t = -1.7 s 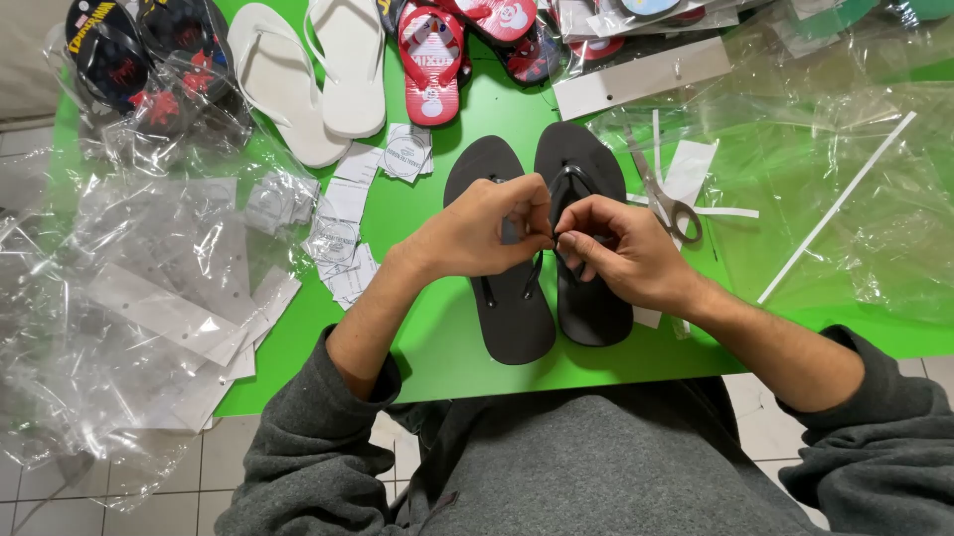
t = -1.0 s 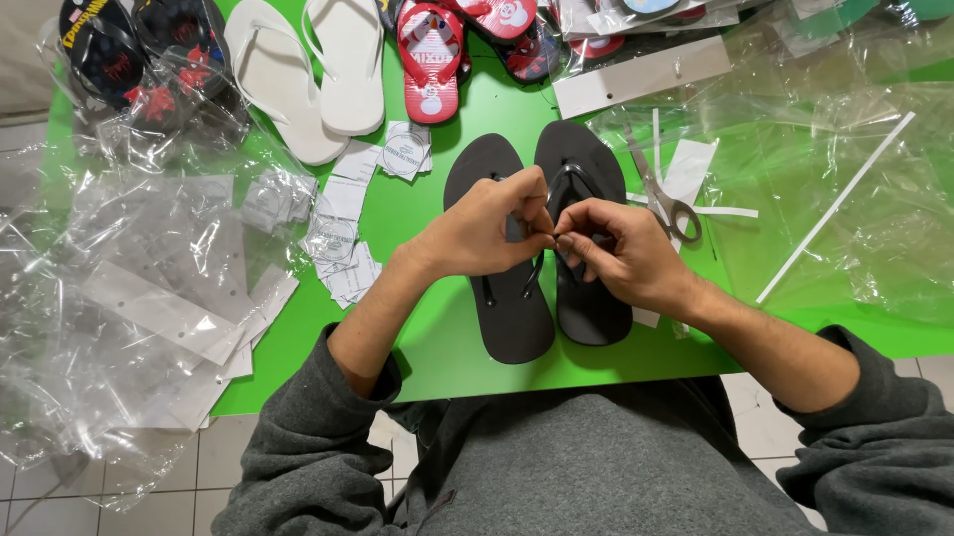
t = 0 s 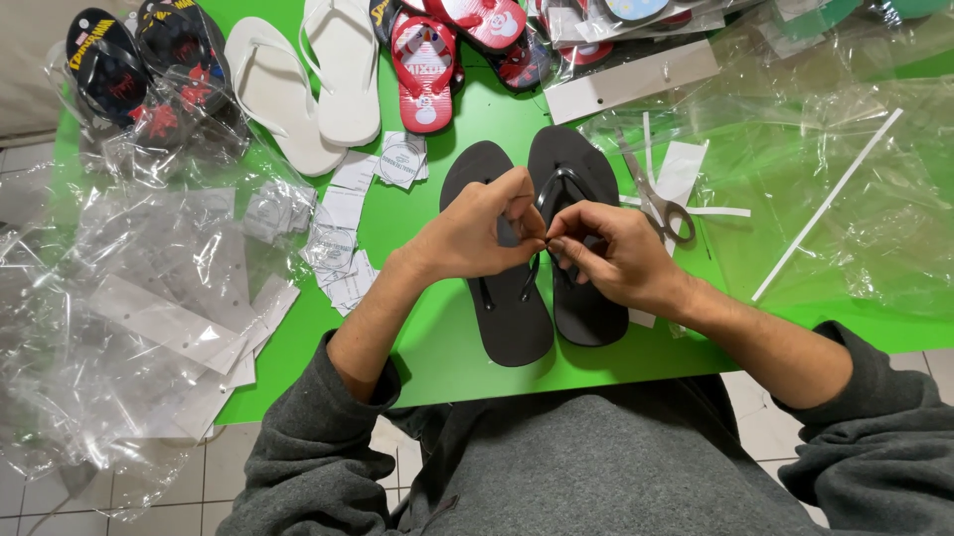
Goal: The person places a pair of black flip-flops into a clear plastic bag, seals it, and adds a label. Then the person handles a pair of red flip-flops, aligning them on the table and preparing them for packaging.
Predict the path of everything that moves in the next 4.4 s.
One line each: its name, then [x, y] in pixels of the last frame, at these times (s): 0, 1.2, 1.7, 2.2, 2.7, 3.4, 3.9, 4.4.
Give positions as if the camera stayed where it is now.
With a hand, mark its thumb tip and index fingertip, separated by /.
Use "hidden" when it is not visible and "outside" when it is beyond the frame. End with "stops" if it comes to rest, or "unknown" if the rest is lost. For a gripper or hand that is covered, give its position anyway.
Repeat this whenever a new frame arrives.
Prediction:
clear plastic bag: [783, 199] [584, 176] [554, 213] [551, 208] [539, 176] [540, 161] [564, 153] [554, 158]
left hand: [543, 247]/[521, 219] [523, 173]/[517, 160] [507, 169]/[475, 136] [479, 172]/[495, 156] [474, 161]/[472, 144] [492, 162]/[467, 114] [554, 212]/[556, 203] [567, 242]/[562, 226]
right hand: [556, 239]/[552, 240] [599, 229]/[589, 230] [569, 321]/[548, 332] [557, 344]/[522, 319] [552, 317]/[523, 286] [583, 223]/[563, 227] [604, 210]/[587, 200] [593, 216]/[576, 219]

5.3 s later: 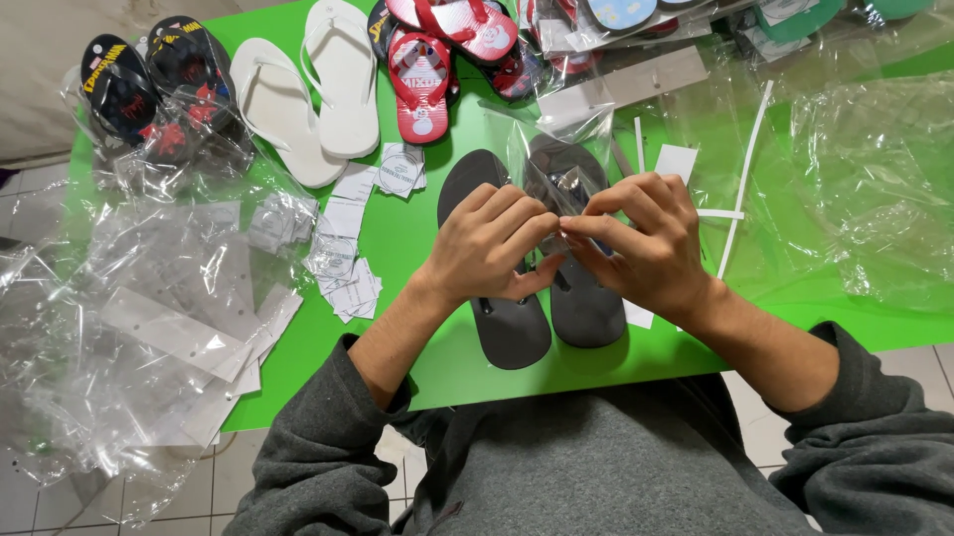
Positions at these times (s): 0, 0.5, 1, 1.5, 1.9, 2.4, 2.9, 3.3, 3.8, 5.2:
left hand: [560, 249]/[553, 224] [541, 239]/[545, 225] [537, 231]/[538, 236] [545, 223]/[528, 249] [546, 223]/[540, 237] [537, 217]/[540, 232] [544, 220]/[533, 242] [541, 214]/[538, 234] [548, 205]/[548, 221] [581, 248]/[583, 253]
right hand: [567, 226]/[567, 225] [568, 220]/[565, 220] [580, 212]/[575, 216] [585, 208]/[576, 216] [588, 206]/[577, 218] [572, 213]/[572, 220] [570, 217]/[569, 221] [574, 214]/[570, 216] [573, 221]/[569, 219] [584, 214]/[576, 219]

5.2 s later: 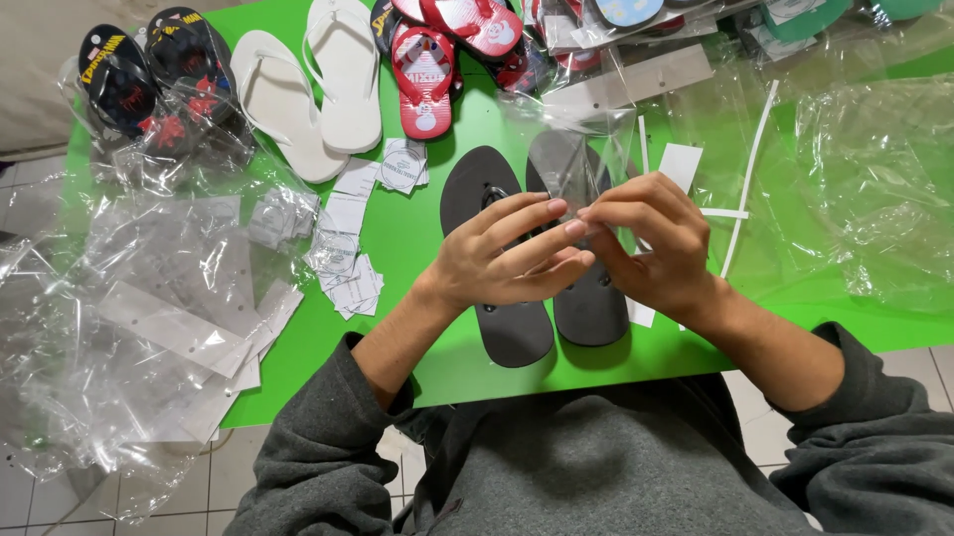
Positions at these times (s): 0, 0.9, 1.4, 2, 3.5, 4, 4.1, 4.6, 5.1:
clear plastic bag: [566, 153] [519, 116] [500, 138] [470, 167] [487, 179] stops
left hand: [587, 247]/[590, 252] [486, 185]/[503, 207] [514, 205]/[524, 218] [555, 213]/[549, 226] [572, 247]/[566, 249] [576, 256]/[579, 247] [576, 258]/[579, 244] [576, 266]/[578, 252] [575, 272]/[582, 256]
right hand: [590, 212]/[582, 217] [672, 161]/[717, 139] [612, 161]/[622, 160] [588, 193]/[588, 195] [608, 198]/[596, 181] [583, 212]/[590, 185] [582, 212]/[592, 185] [598, 240]/[582, 181] [593, 207]/[601, 205]

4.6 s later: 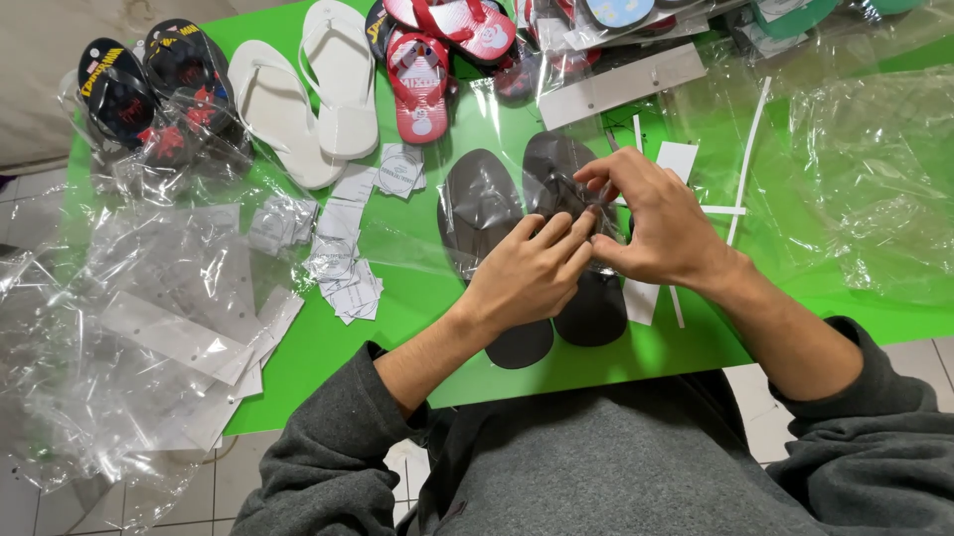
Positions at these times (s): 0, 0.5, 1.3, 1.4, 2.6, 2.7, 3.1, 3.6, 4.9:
clear plastic bag: [484, 186] [485, 186] [494, 186] [494, 186] [498, 195] [498, 195] [502, 194] [503, 195] [511, 208]
left hand: [574, 266]/[575, 251] [573, 271]/[579, 255] [565, 271]/[572, 249] [559, 254]/[568, 240] [568, 257]/[593, 221] [568, 258]/[589, 225] [560, 266]/[610, 215] [559, 274]/[621, 222] [575, 296]/[623, 247]
right hand: [595, 239]/[577, 181] [589, 207]/[597, 204] [627, 177]/[631, 183] [627, 176]/[632, 184] [588, 197]/[602, 193] [590, 198]/[600, 202] [626, 174]/[636, 181] [631, 164]/[626, 164] [668, 157]/[657, 173]

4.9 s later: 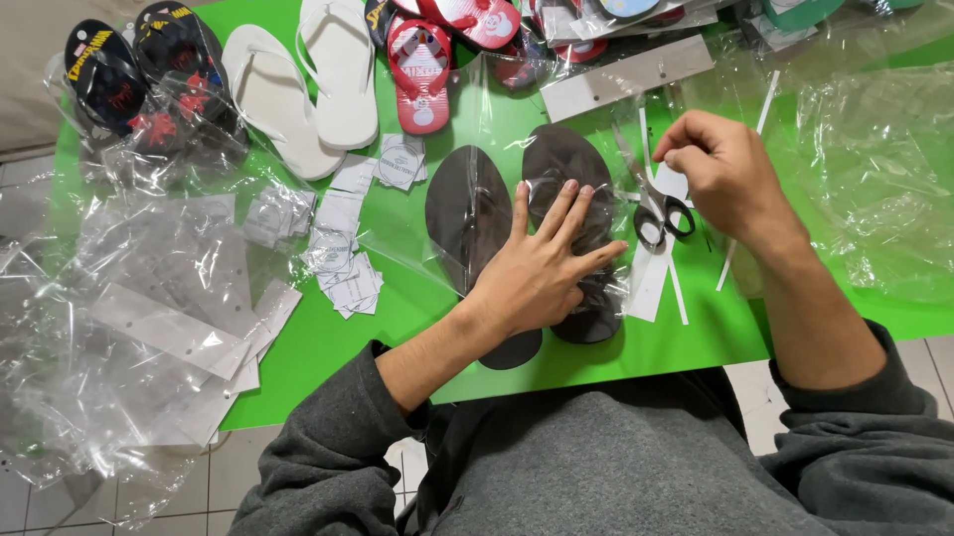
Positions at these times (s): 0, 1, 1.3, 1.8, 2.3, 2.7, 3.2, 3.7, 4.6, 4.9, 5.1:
left hand: [578, 291]/[628, 242] [580, 294]/[633, 244] [582, 300]/[632, 247] [582, 297]/[633, 248] [583, 298]/[632, 250] [579, 298]/[631, 251] [577, 298]/[631, 254] [579, 300]/[632, 255] [556, 296]/[626, 245] [555, 267]/[581, 231] [577, 255]/[570, 248]
right hand: [675, 150]/[663, 166] [683, 149]/[671, 146] [711, 94]/[673, 113] [672, 120]/[684, 131] [712, 138]/[690, 93] [659, 124]/[669, 102] [709, 84]/[716, 92] [713, 92]/[726, 85] [730, 102]/[713, 93] [727, 107]/[724, 84] [727, 126]/[716, 115]

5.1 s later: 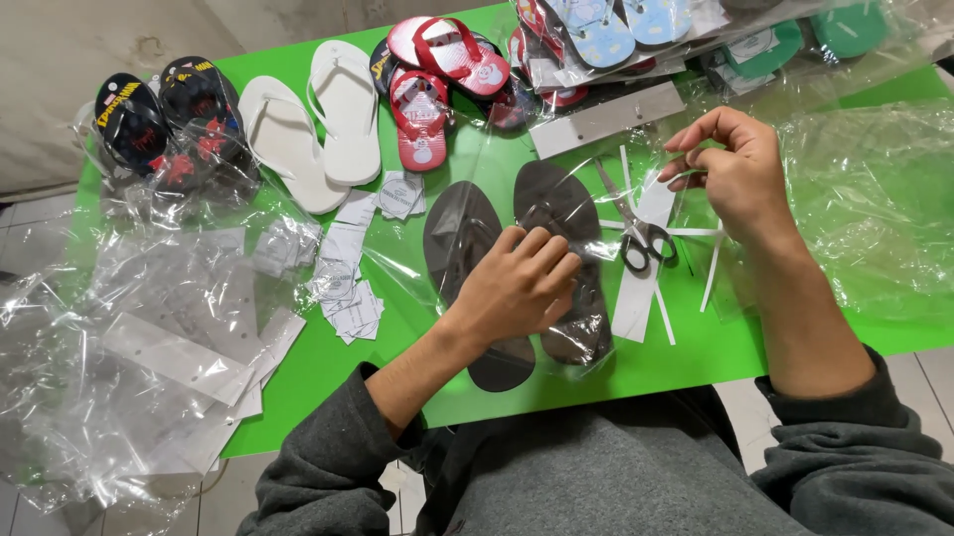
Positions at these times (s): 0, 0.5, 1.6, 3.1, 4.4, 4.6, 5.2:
clear plastic bag: [522, 235] [519, 250] [510, 257] [510, 261] [499, 267] [499, 268] [505, 263]
left hand: [567, 279]/[560, 272] [599, 322]/[565, 294] [604, 331]/[561, 297] [609, 310]/[562, 272] [593, 301]/[564, 278] [590, 304]/[565, 275] [600, 327]/[568, 300]
right hand: [697, 161]/[685, 152] [679, 186]/[660, 182] [635, 218]/[632, 197] [635, 198]/[641, 193] [606, 216]/[616, 220] [606, 210]/[614, 215] [624, 186]/[625, 171]

